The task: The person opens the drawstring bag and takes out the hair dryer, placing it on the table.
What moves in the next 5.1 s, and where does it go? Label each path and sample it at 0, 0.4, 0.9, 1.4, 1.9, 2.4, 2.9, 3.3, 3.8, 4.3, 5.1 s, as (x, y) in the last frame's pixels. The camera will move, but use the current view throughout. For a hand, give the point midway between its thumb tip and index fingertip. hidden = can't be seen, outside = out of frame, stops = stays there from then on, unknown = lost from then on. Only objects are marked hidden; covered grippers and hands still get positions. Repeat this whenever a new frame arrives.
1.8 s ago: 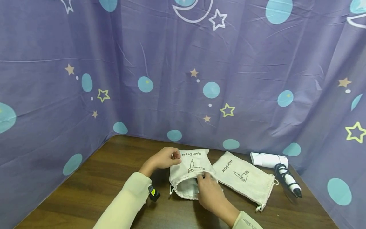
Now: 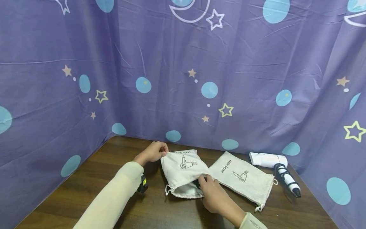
dark teal hair dryer: (196, 184) (195, 184) (196, 185) (195, 185) (196, 184) (192, 185) (191, 186) (190, 186) stops
left hand: (162, 154) (158, 152) (158, 162) (157, 168) (156, 168) (153, 166) (156, 171) (156, 169) (154, 170) (172, 167) (190, 162)
right hand: (199, 191) (201, 192) (199, 191) (199, 190) (202, 190) (205, 191) (205, 192) (204, 192) (206, 193) stops

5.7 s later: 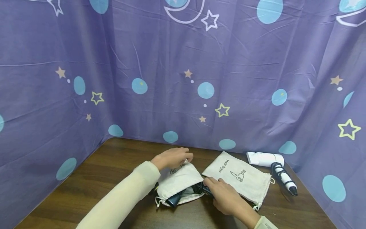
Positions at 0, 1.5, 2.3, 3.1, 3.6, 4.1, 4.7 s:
cream drawstring hair dryer bag: (177, 179) (170, 178) (169, 177) (162, 178) (159, 179) (159, 177) (155, 179)
dark teal hair dryer: (186, 190) (185, 186) (185, 186) (183, 184) (180, 183) stops
left hand: (183, 162) (170, 157) (180, 163) (167, 160) (165, 161) (168, 161) (160, 159)
right hand: (205, 193) (205, 192) (204, 190) (203, 191) (198, 189) (195, 188) (193, 189)

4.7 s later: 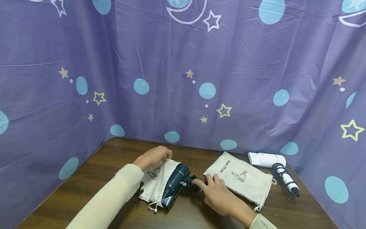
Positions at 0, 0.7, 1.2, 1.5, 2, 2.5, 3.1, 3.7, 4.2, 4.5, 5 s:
cream drawstring hair dryer bag: (156, 179) (150, 180) (148, 175) (147, 175) (147, 173) (146, 173) (148, 172) stops
dark teal hair dryer: (179, 182) (179, 181) (180, 181) (179, 180) (180, 180) (186, 167) (183, 158) (180, 151) stops
left hand: (162, 159) (158, 174) (151, 200) (149, 193) (144, 191) (141, 192) (144, 189) (148, 187) (151, 186) stops
right hand: (195, 190) (195, 188) (195, 188) (195, 189) (199, 187) (206, 176) (199, 166) (192, 161) (189, 159) stops

